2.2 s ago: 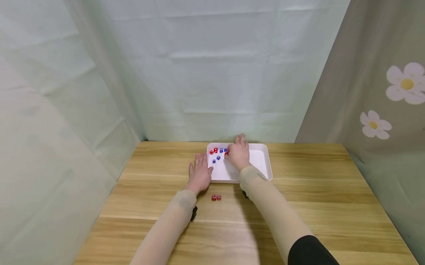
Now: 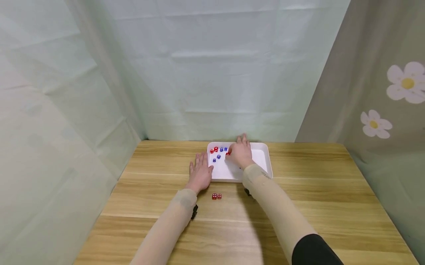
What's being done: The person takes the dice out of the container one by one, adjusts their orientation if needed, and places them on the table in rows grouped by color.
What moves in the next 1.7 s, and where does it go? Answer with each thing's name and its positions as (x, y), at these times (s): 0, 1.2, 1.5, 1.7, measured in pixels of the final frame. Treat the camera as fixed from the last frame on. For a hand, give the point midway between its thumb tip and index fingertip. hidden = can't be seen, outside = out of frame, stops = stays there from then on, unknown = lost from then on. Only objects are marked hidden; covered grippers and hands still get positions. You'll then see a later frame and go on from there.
red die: (228, 153) (227, 167) (229, 171) (228, 175)
right hand: (221, 156) (221, 169) (222, 173) (222, 177)

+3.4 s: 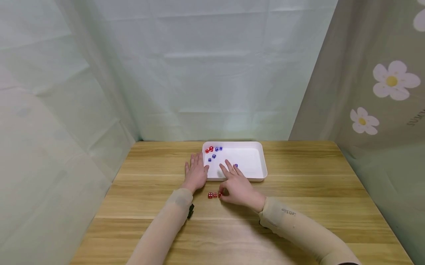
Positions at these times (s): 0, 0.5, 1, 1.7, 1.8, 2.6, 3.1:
right hand: (214, 197) (213, 197) (213, 197) (213, 189) (214, 185) (217, 164) (212, 155)

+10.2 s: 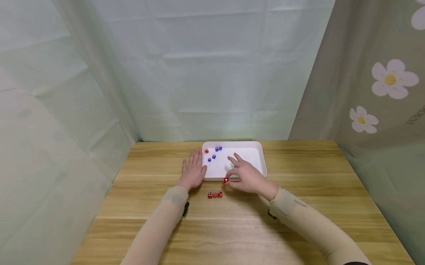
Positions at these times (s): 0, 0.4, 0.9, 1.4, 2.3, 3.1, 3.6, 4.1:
red die: (226, 180) (226, 188) (226, 193) stops
right hand: (221, 183) (220, 190) (220, 196) (219, 197) (217, 191) (217, 176) (213, 162) (206, 155)

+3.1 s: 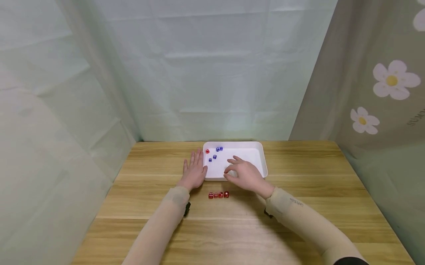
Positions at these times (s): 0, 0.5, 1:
right hand: (218, 176) (214, 162) (206, 156)

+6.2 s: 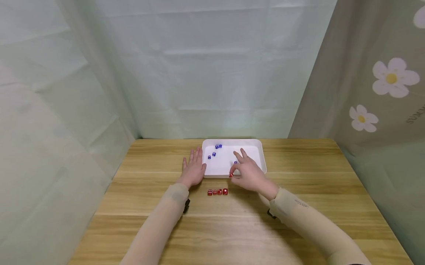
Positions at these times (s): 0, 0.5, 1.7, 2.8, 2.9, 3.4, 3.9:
red die: (231, 174) (233, 187) (231, 191) stops
right hand: (226, 178) (227, 192) (224, 195) (225, 180) (224, 176) (218, 162) (213, 156)

